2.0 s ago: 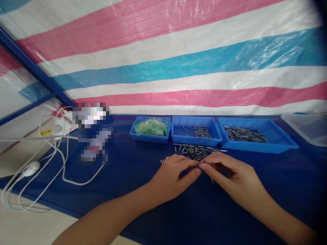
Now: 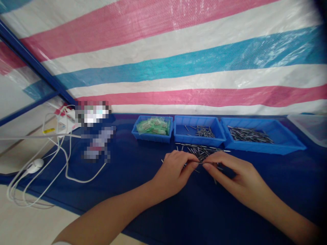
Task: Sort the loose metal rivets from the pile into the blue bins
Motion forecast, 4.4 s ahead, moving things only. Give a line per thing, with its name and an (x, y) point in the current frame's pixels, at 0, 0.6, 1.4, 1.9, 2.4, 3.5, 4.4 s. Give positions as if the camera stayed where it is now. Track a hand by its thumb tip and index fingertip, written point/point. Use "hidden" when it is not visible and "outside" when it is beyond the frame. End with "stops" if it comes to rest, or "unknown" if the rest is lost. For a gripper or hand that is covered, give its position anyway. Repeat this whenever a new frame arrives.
metal rivet: (200, 163) (200, 164) (200, 164) (206, 155) hidden hidden hidden
left hand: (197, 165)/(199, 165) (201, 170)/(203, 166) (200, 169)/(200, 166) (198, 169)/(199, 157) (206, 191)/(206, 178) (190, 172)/(191, 172) (195, 167)/(196, 168)
right hand: (206, 167)/(203, 167) (207, 168)/(204, 167) (209, 168)/(206, 167) (217, 161)/(214, 158) (261, 130)/(267, 127) (231, 148)/(229, 146) (206, 172)/(201, 166)

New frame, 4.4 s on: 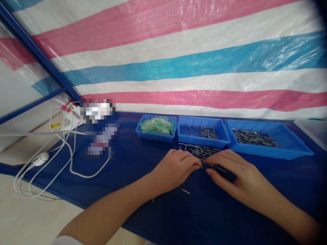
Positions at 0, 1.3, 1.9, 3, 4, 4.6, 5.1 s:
metal rivet: (202, 161) (207, 156) hidden hidden hidden hidden hidden
metal rivet: (184, 191) (184, 191) (184, 191) (203, 168) hidden hidden hidden
left hand: (199, 167)/(200, 168) (204, 171)/(201, 157) (179, 200)/(182, 192) (203, 169)/(203, 169) (183, 165)/(181, 157) (184, 171)/(186, 170) (201, 166)/(200, 165)
right hand: (210, 172)/(205, 166) (219, 161)/(216, 160) (255, 135)/(253, 131) (206, 174)/(198, 173) (261, 135)/(262, 132) (214, 165)/(210, 159) (202, 176)/(196, 170)

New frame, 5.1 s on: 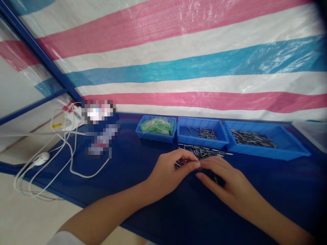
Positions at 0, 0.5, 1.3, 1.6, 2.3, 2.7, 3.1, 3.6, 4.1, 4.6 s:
metal rivet: (198, 163) (200, 167) (223, 141) hidden hidden hidden hidden hidden hidden hidden
metal rivet: hidden hidden (180, 173) (181, 171) (198, 165) (202, 164) (206, 161) hidden hidden hidden
metal rivet: (154, 194) (154, 194) (154, 194) (154, 194) (154, 194) (154, 194) (156, 188) (159, 182) hidden hidden
left hand: (199, 165)/(199, 164) (201, 167)/(201, 165) (189, 161)/(190, 154) (183, 177)/(177, 171) (194, 166)/(194, 164) (202, 166)/(201, 165) (198, 162)/(198, 163) (167, 184)/(161, 173) (184, 175)/(179, 151) (202, 164)/(201, 149)
right hand: (201, 176)/(194, 170) (199, 174)/(197, 179) (233, 146)/(228, 147) (248, 135)/(252, 123) (203, 170)/(197, 170) (204, 170)/(197, 172) (210, 166)/(207, 164) (254, 133)/(255, 129) (208, 187)/(216, 157) (205, 163)/(200, 158)

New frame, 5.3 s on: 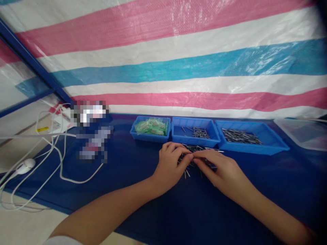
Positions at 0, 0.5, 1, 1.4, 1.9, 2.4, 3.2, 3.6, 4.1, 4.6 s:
metal rivet: hidden hidden hidden hidden hidden hidden hidden (206, 187) (202, 184) (193, 159)
left hand: (191, 156)/(191, 155) (193, 155)/(191, 156) (194, 158)/(194, 155) (193, 157)/(193, 155) (193, 157)/(195, 156) (201, 176)/(201, 167) (202, 187)/(214, 187) (208, 188)/(203, 182) (202, 182)/(199, 179) (193, 163)/(191, 164)
right hand: (197, 161)/(192, 159) (195, 161)/(189, 161) (194, 161)/(192, 167) (193, 162)/(187, 163) (202, 156)/(202, 156) (247, 125)/(250, 120) (222, 141)/(222, 133) (211, 152)/(207, 149) (204, 162)/(200, 162) (196, 164)/(195, 161)

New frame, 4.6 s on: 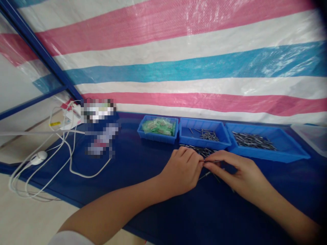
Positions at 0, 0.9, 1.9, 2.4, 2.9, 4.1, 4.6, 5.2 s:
left hand: (203, 165)/(201, 166) (211, 163)/(207, 160) (205, 158)/(205, 158) (210, 162)/(209, 162) (208, 159)/(205, 155) (214, 189)/(213, 181) (208, 164)/(208, 163) (206, 160)/(204, 157)
right hand: (207, 166)/(205, 163) (215, 162)/(210, 158) (220, 156)/(218, 153) (210, 158)/(208, 163) (208, 160)/(205, 164) (256, 133)/(256, 128) (213, 164)/(209, 163) (208, 162)/(202, 162)

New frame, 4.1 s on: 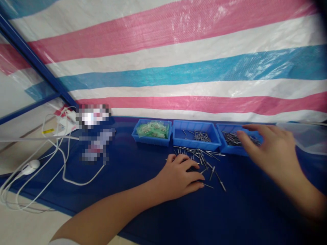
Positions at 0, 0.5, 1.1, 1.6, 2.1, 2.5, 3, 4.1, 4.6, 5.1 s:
metal rivet: hidden (198, 163) (197, 161) (198, 164) (206, 146) hidden hidden hidden hidden hidden
metal rivet: hidden hidden hidden hidden (203, 172) (203, 172) (195, 166) (194, 162) (197, 163) (194, 162)
left hand: (205, 189)/(204, 182) (198, 165)/(199, 164) (196, 162)/(195, 159) (202, 170)/(203, 167) (201, 172)/(197, 156) (197, 176)/(196, 174) (194, 174)/(191, 170) (195, 163)/(194, 159) (198, 165)/(200, 167) (199, 167)/(197, 164)
right hand: (241, 133)/(242, 129) (202, 165)/(200, 164) (198, 163)/(193, 164) (200, 165)/(200, 166) (213, 152)/(211, 151) (246, 133)/(248, 133) (205, 162)/(202, 159) (197, 167)/(193, 165) (201, 164)/(199, 163) (203, 165)/(199, 163)

